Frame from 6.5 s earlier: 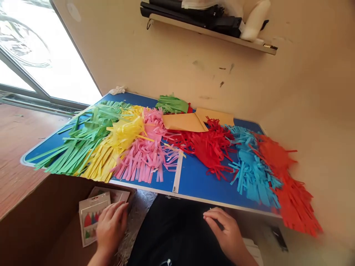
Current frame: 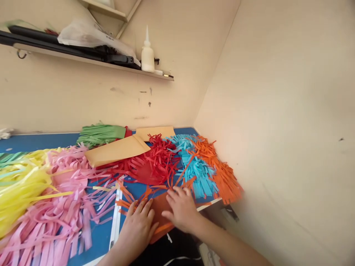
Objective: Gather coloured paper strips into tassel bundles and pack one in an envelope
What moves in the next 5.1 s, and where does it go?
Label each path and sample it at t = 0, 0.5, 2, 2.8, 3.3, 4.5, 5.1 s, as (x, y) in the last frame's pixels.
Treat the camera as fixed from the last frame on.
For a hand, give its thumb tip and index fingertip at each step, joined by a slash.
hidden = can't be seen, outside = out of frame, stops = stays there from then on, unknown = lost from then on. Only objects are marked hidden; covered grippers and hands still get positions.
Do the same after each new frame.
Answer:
orange fringed paper sheet: (160, 211) (154, 211) (155, 201) (157, 198) (157, 194) (155, 192) (155, 201)
left hand: (154, 221)/(154, 216) (131, 222)/(134, 211) (145, 198)/(138, 206) (151, 207)/(154, 203) (151, 203)/(151, 201) (151, 198)/(152, 195) (136, 210)/(143, 207)
right hand: (166, 210)/(168, 196) (163, 236)/(158, 219) (166, 192)/(169, 196) (167, 204)/(162, 199) (167, 196)/(165, 194) (160, 191)/(162, 194) (166, 196)/(168, 197)

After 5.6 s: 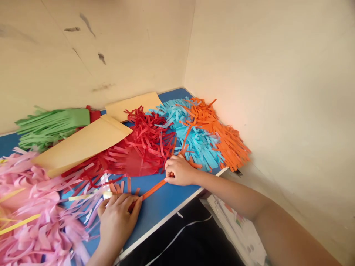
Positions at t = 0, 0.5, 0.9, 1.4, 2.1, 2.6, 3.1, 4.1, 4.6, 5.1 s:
orange fringed paper sheet: (153, 190) (152, 186) (151, 187) (148, 194) (152, 193) (150, 196) (154, 192) (154, 188) (153, 190) outside
left hand: (140, 197)/(138, 201) (145, 197)/(149, 192) (148, 194)/(149, 190) (139, 200)/(145, 196) (138, 204)/(139, 204) (130, 214)/(135, 209) (139, 206)/(145, 200) (139, 202)/(148, 193) (145, 200)/(152, 194) outside
right hand: (165, 179)/(170, 179) (158, 184)/(162, 184) (155, 185)/(160, 184) (153, 187)/(157, 188) (164, 182)/(166, 182) (164, 182)/(167, 182) (164, 185)/(166, 184) (160, 181)/(161, 182) (156, 189)/(161, 189) outside

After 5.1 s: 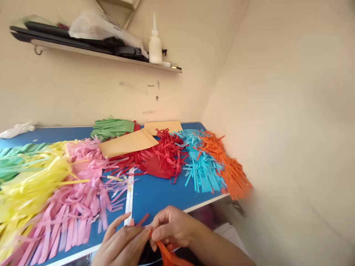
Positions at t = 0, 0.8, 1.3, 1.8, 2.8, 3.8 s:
orange fringed paper sheet: (162, 248) (126, 227) (122, 232) (117, 237) (158, 234) (162, 225)
left hand: (141, 244)/(152, 234) (131, 230)/(135, 225) unknown
right hand: (152, 236)/(155, 237) (129, 218)/(139, 218) (121, 192)/(121, 194) (139, 174)/(137, 176) (166, 220)/(170, 211) (178, 216)/(177, 219)

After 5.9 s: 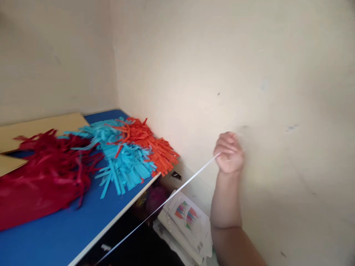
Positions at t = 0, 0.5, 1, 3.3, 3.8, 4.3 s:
light blue fringed paper sheet: hidden hidden hidden (113, 147) (121, 135) (36, 147)
thin white ribbon: (169, 199) outside outside (113, 211) stops
right hand: (234, 132)/(224, 139) (74, 264)/outside outside (106, 152)/(107, 149) (120, 123)/(122, 121) (15, 131)/(0, 137)

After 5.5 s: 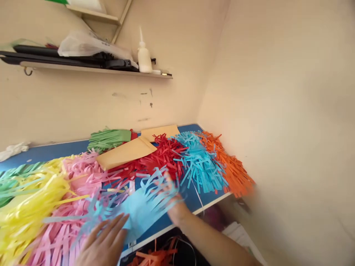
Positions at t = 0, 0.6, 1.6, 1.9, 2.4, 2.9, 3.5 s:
light blue fringed paper sheet: (139, 211) (149, 212) (152, 214) (153, 215) (154, 212) (150, 210) (153, 207)
left hand: (118, 245)/(129, 235) (137, 228)/(143, 224) (141, 217)/(140, 221) (142, 216)/(140, 222) (148, 225)/(149, 223) (141, 219)/(144, 220) (143, 210)/(138, 220)
right hand: (161, 188)/(160, 174) (162, 224)/(158, 215) (162, 206)/(166, 204) (162, 206)/(166, 204) (166, 211)/(164, 212) (165, 214)/(162, 209) (162, 200)/(167, 202)

